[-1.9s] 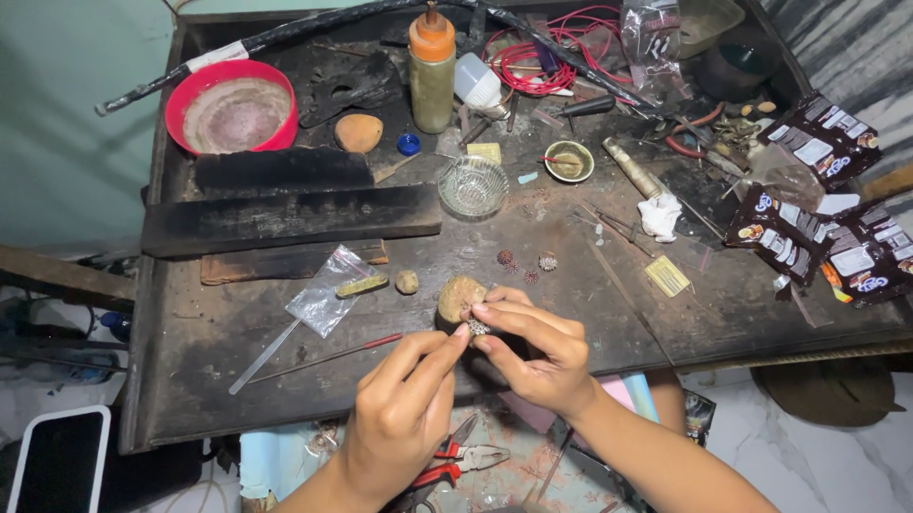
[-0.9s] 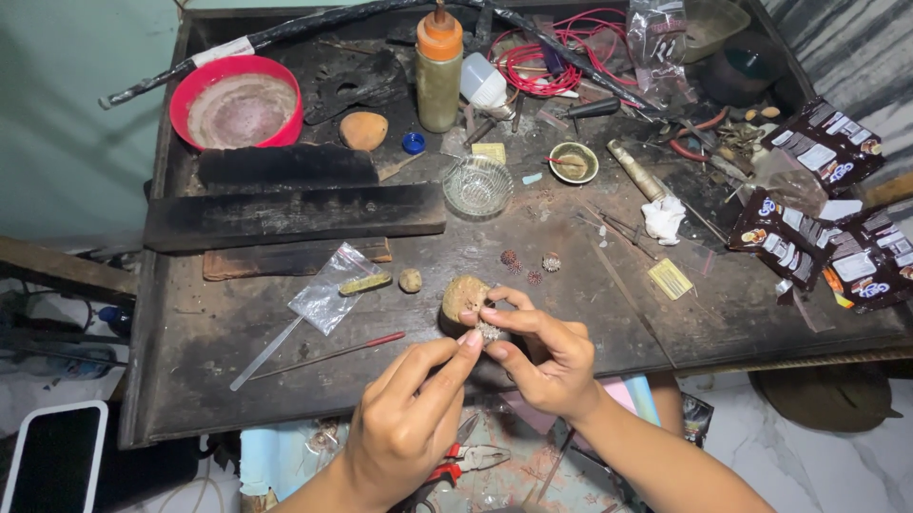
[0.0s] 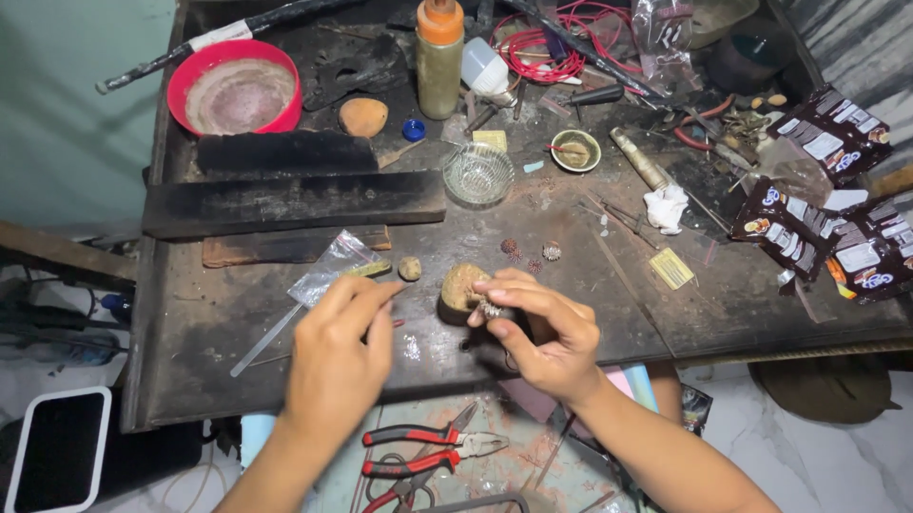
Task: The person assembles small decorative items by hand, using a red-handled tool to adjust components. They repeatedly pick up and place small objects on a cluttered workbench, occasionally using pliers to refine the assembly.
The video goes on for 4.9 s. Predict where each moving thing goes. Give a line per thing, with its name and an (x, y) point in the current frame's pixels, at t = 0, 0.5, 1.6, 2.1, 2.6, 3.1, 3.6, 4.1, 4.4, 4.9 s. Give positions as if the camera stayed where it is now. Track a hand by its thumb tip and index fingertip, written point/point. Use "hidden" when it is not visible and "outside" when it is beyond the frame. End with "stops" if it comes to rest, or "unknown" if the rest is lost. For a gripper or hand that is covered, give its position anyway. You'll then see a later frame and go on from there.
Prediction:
small silver studded ornament: (492, 308) (493, 299) (496, 312) (501, 321) (497, 330) (494, 338) (490, 339) (489, 345) (485, 350) (484, 351)
small red-handled pliers: (399, 492) (399, 492) hidden (436, 453) (455, 390) (465, 377) (465, 376) stops
left hand: (382, 304)/(400, 286) (406, 337)/(406, 343) (432, 495)/(425, 483) (433, 414)/(463, 385) (443, 395)/(485, 385) (451, 392)/(487, 367) (450, 388)/(484, 387) (440, 391)/(475, 355) (434, 398)/(463, 363) (431, 401)/(458, 365)
right hand: (491, 323)/(493, 297) (483, 315)/(490, 289) (502, 329)/(499, 296) (505, 338)/(500, 306) (503, 351)/(498, 318) (502, 357)/(491, 322) (498, 358)/(489, 321) (495, 361)/(486, 330) stops

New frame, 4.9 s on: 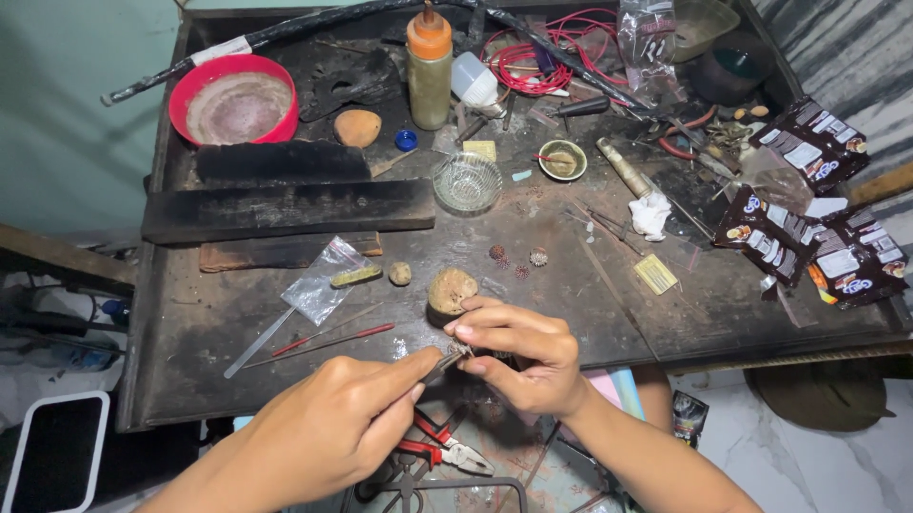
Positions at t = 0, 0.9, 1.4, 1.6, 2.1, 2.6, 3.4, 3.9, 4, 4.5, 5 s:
small silver studded ornament: (462, 349) (460, 350) (461, 346) (471, 341) (481, 353) (485, 335) (487, 329) (487, 328) (490, 327) (486, 330) (487, 337)
small red-handled pliers: (441, 365) (427, 376) (402, 400) (420, 429) (383, 426) (373, 436) (309, 453) stops
short thin red-handled pick tool: (317, 335) (317, 335) (317, 335) (317, 335) (317, 335) (317, 335) (354, 312) hidden hidden hidden hidden
left hand: (412, 398)/(439, 363) (411, 403)/(434, 364) (411, 412)/(437, 378) (401, 452)/(442, 422) (341, 448)/(360, 437) (343, 451)/(353, 451) (332, 328)/(345, 317) (442, 335)/(460, 300) (453, 339)/(464, 292) (456, 361)/(469, 318) (464, 366)/(478, 326)
right hand: (468, 361)/(461, 334) (463, 362)/(459, 336) (464, 361)/(458, 333) (481, 354)/(470, 323) (489, 372)/(478, 332) (479, 359)/(488, 324) (469, 353)/(492, 317) (475, 349)/(494, 323) (480, 347)/(496, 320) (482, 339)/(495, 326) (491, 344)/(500, 342)

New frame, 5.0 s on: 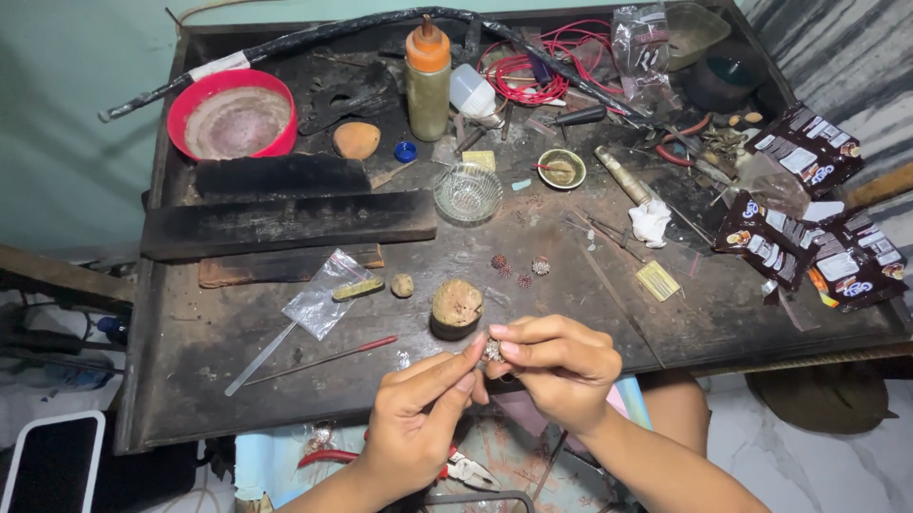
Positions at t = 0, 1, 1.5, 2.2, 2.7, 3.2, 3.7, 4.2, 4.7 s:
small silver studded ornament: (494, 351) (487, 360) (489, 314) (487, 314) (484, 310) (484, 310) (484, 311) (487, 313) (488, 319)
short thin red-handled pick tool: hidden hidden hidden hidden hidden hidden hidden (358, 407) (456, 329)
left hand: (471, 381)/(485, 340) (441, 386)/(478, 355) (357, 313)/(376, 298) (390, 329)/(395, 292) (377, 388)/(386, 368) (381, 385)/(390, 369) (382, 385)/(393, 365) (384, 375)/(391, 356) (449, 346)/(464, 321)
right hand: (497, 357)/(507, 355) (495, 361)/(498, 363) (486, 323)/(499, 312) (485, 323)/(497, 308) (483, 324)/(494, 306) (482, 324)/(494, 309) (481, 325)/(493, 310) (481, 328)/(495, 314) (480, 335)/(500, 310)

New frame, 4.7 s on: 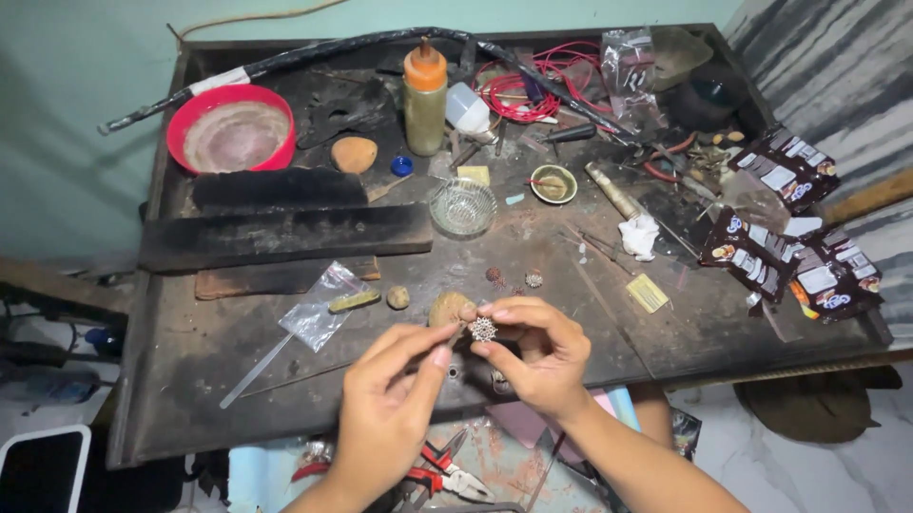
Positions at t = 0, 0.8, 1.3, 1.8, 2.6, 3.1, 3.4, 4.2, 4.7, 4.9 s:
small silver studded ornament: (482, 329) (477, 338) (476, 340) (473, 341) (472, 343) (479, 339) (481, 340) (483, 344) stops
left hand: (445, 355)/(459, 331) (444, 362)/(462, 336) (442, 362)/(461, 339) (437, 365)/(458, 343) (445, 365)/(462, 345) (450, 367)/(467, 342) (453, 368)/(469, 344) (456, 372)/(471, 339) (462, 376)/(476, 345) (461, 375)/(476, 345)
right hand: (475, 345)/(494, 320) (468, 354)/(487, 335) (470, 356)/(488, 339) (466, 357)/(485, 340) (469, 357)/(483, 344) (477, 353)/(487, 333) (479, 350)/(487, 333) (490, 350)/(494, 346) stops

